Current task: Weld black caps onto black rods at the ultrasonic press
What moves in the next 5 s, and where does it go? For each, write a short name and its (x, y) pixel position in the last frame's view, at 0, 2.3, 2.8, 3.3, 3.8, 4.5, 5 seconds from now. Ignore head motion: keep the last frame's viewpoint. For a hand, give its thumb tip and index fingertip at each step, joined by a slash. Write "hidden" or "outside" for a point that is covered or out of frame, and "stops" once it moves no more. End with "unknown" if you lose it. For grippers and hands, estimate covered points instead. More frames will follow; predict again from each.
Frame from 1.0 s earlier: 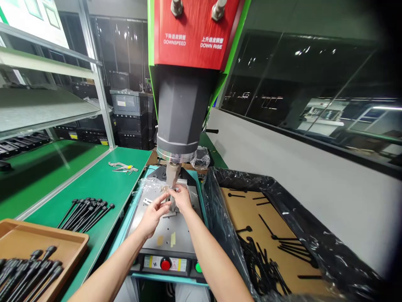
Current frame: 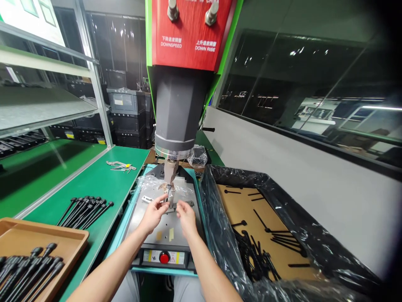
black rod with cap: (170, 195) (170, 195) (170, 195) (170, 195) (170, 195) (168, 197) (173, 238)

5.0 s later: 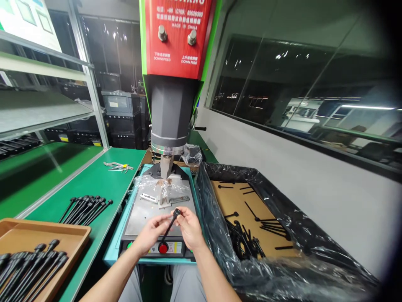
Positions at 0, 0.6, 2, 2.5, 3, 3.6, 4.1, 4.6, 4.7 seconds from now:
black rod with cap: (170, 226) (156, 230) hidden hidden hidden hidden hidden hidden hidden
small black cap: hidden hidden hidden outside (82, 256) (151, 235) (150, 239) (152, 236) (153, 236)
left hand: (170, 223)/(173, 214) (150, 245)/(153, 244) outside outside (84, 256)/(92, 246) (149, 244)/(156, 231) (147, 243)/(152, 237) (150, 239)/(152, 234) (151, 238)/(152, 234)
right hand: (178, 216)/(177, 210) (151, 234)/(153, 220) unknown

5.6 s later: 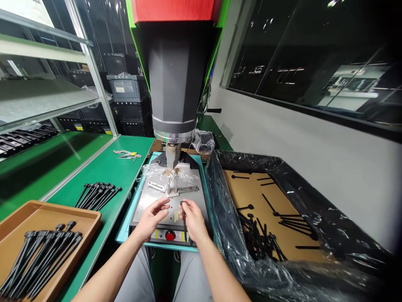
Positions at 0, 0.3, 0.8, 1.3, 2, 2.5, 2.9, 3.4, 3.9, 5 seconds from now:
black rod with round head: (185, 221) (181, 210) (176, 186) (172, 183) stops
small black cap: (182, 203) (179, 193) hidden hidden hidden hidden hidden hidden hidden hidden
left hand: (169, 211)/(169, 199) (174, 196)/(171, 181) (170, 194)/(169, 181) (170, 192)/(168, 180) (169, 193)/(168, 184) (149, 217)/(150, 215) (137, 228)/(133, 219) (136, 233)/(133, 221) (137, 235)/(132, 221) (169, 194)/(165, 179)
right hand: (182, 203)/(181, 203) (178, 196)/(178, 192) (173, 181)/(174, 175) (170, 173)/(171, 168) (181, 180)/(182, 178) (202, 212)/(201, 210) (203, 236)/(212, 227) (205, 239)/(213, 228) (204, 238)/(213, 228) (178, 183)/(175, 180)

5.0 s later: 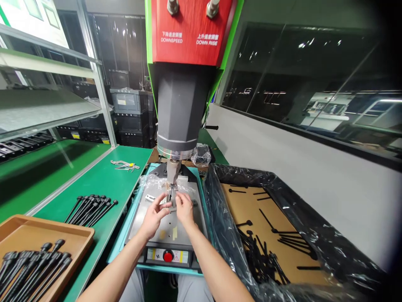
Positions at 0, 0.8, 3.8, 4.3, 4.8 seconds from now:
black rod with round head: (170, 196) (174, 220) hidden hidden hidden
left hand: (169, 208)/(165, 192) (168, 220)/(166, 202) unknown
right hand: (178, 197)/(175, 194) (172, 220)/(174, 214) unknown

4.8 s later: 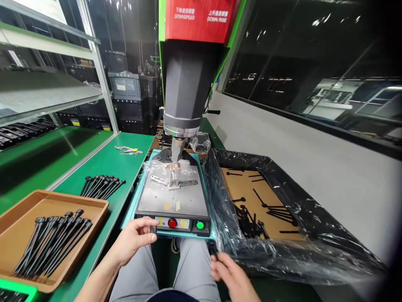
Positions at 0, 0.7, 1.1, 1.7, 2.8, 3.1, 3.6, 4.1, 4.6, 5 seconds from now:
black rod with round head: hidden (168, 239) (168, 240) (169, 236) (185, 197) (180, 182) (179, 176) (175, 176) stops
small black cap: (153, 229) (162, 230) (163, 232) (165, 227) (183, 183) (180, 174) (179, 168) hidden hidden hidden
left hand: (157, 237)/(159, 223) (163, 235)/(166, 225) (163, 237)/(167, 229) (165, 231)/(168, 224) (179, 185)/(176, 173) (174, 178)/(174, 168) (166, 169)/(171, 161) (167, 172)/(171, 164) (168, 177)/(170, 171) (167, 184)/(170, 179)

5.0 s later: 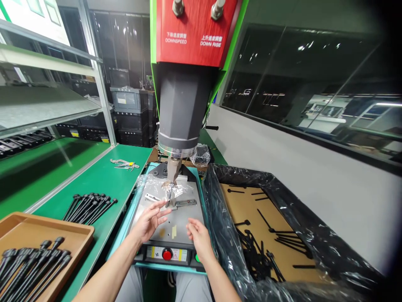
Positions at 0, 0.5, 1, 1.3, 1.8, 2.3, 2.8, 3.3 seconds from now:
black rod with round head: (170, 196) (170, 196) (170, 196) (170, 196) (170, 196) (170, 196) (170, 195) (176, 227)
left hand: (160, 209)/(164, 202) (143, 250)/(142, 257) (145, 257)/(141, 266) (148, 265)/(146, 273) (163, 232)/(166, 220) (166, 211)/(167, 196) (166, 205)/(167, 191) (171, 229)/(173, 217)
right hand: (188, 223)/(187, 221) (200, 259)/(195, 259) (191, 262)/(188, 265) (184, 260)/(181, 264) (182, 212)/(179, 212) (178, 193)/(177, 188) (172, 184)/(171, 181) (177, 226)/(178, 219)

